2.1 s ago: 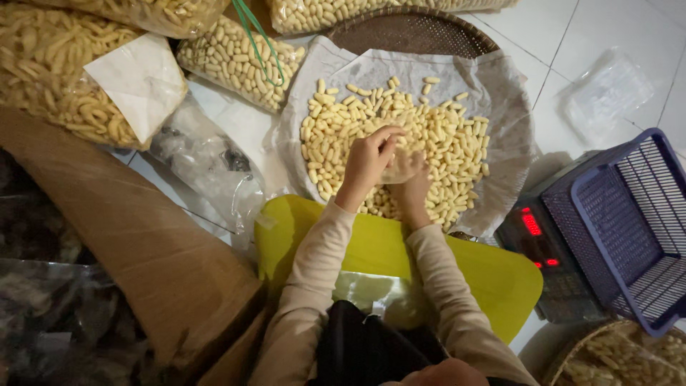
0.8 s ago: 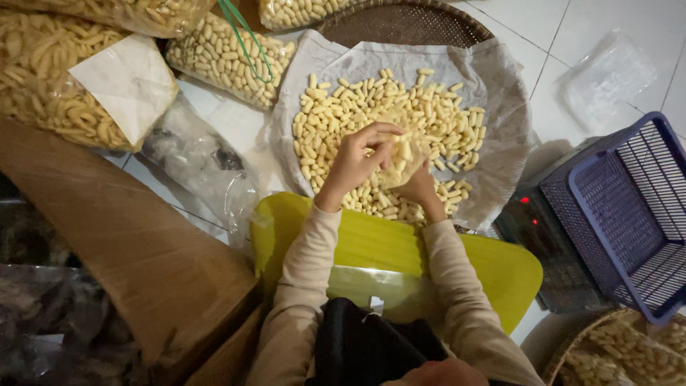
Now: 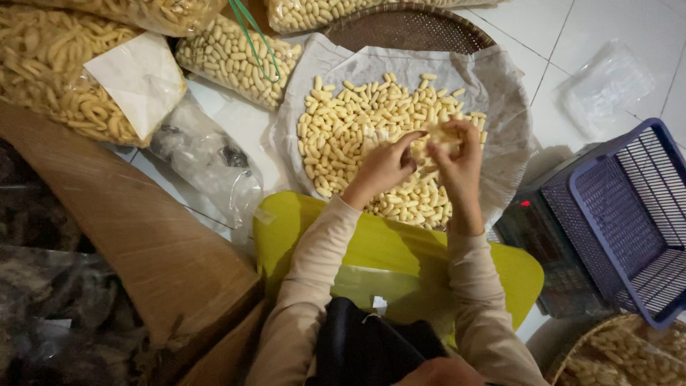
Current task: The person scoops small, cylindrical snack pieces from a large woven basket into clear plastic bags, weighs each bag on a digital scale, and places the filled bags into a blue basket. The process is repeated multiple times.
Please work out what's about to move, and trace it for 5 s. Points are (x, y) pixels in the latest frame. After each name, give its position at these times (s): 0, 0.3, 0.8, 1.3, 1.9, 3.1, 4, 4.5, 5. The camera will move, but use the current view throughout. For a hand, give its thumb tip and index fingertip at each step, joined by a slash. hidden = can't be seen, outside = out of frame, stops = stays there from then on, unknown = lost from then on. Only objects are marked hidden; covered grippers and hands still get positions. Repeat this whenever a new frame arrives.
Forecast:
clear plastic bag of snacks: (422, 150) (418, 154) (411, 158) (421, 165) (421, 162) (416, 161) (428, 152) (433, 187) (443, 171)
left hand: (416, 163)/(421, 134) (410, 149)/(412, 145) (415, 175)/(400, 148) (431, 193)/(408, 153) (430, 174)/(425, 167) (408, 179)/(409, 167) (412, 168)/(413, 162) (419, 187)/(420, 180) (416, 177)/(418, 171)
right hand: (434, 143)/(445, 129) (463, 158)/(466, 151) (400, 201)/(408, 182) (457, 159)/(466, 146) (417, 210)/(428, 175) (433, 154)/(440, 134) (452, 159)/(456, 150) (458, 186)/(472, 180) (395, 219)/(400, 192)

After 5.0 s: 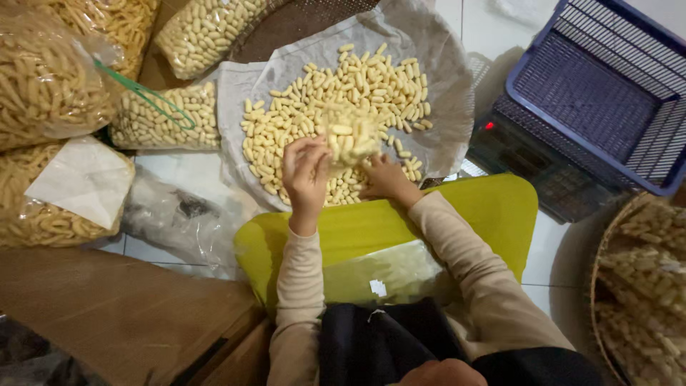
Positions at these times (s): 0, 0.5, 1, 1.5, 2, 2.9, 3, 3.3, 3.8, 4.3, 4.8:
clear plastic bag of snacks: (349, 137) (348, 138) (359, 153) (359, 171) (378, 148) (587, 112) (584, 112) (587, 109) (591, 117) stops
left hand: (328, 153)/(325, 148) (337, 156)/(334, 148) (355, 171)/(353, 157) (369, 191)/(340, 155) (367, 181)/(349, 150) (372, 190)/(370, 183) (371, 190)/(369, 182) (371, 190)/(369, 182) (372, 190)/(368, 181) (367, 190)/(363, 185) (353, 184)/(350, 181)
right hand: (365, 193)/(359, 166) (380, 119)/(379, 107) (368, 146)/(363, 137) (367, 181)/(357, 171) (386, 162)/(385, 159) (647, 83)/(637, 85) (639, 85)/(634, 90) (630, 90)/(621, 95) (577, 124)/(573, 122) (422, 165)/(420, 149) (368, 193)/(363, 172)

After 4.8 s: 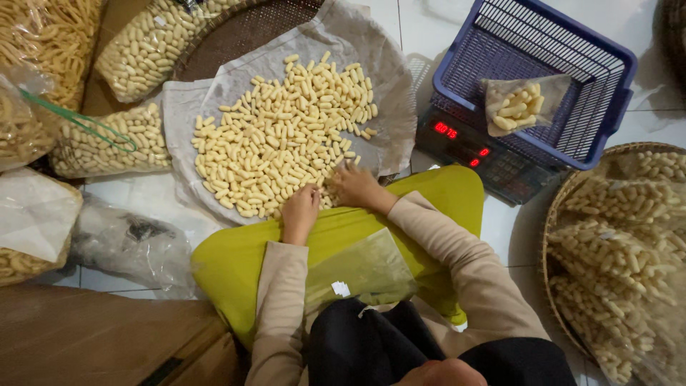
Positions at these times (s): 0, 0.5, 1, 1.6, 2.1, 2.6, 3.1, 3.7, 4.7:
right hand: (336, 198)/(328, 178) (343, 175)/(343, 167) (348, 154)/(347, 145) (562, 84)/(563, 80) (360, 159)/(361, 154) (341, 200)/(340, 181) (355, 160)/(357, 154) (504, 117)/(505, 118) (379, 152)/(380, 140)

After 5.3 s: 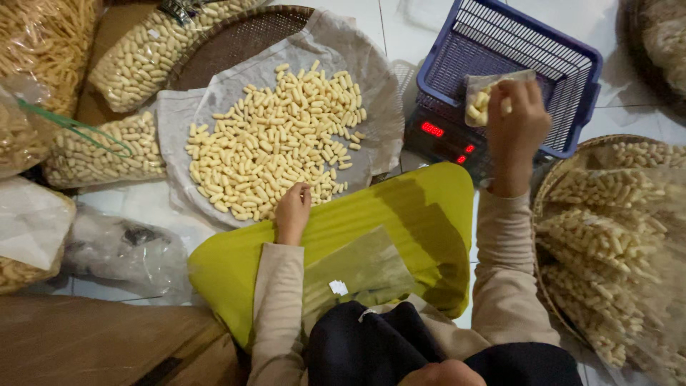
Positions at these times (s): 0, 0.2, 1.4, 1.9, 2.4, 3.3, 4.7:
clear plastic bag of snacks: (491, 100) (491, 100) (503, 94) (583, 89) (632, 204) (618, 202) (614, 206)
empty clear plastic bag: (357, 273) (357, 273) (357, 273) (357, 273) (357, 273) (365, 282) (343, 274)
left hand: (309, 185)/(308, 182) (305, 187)/(303, 184) (314, 188)/(312, 185) (317, 189)/(315, 186) (314, 192)/(313, 189) (380, 256)/(383, 239) (323, 243)/(320, 240)
right hand: (501, 87)/(502, 89) (397, 131)/(397, 125) (467, 135)/(485, 109) (649, 103)/(642, 103) (676, 189)/(678, 187) (444, 200)/(444, 194) (658, 182)/(655, 183)

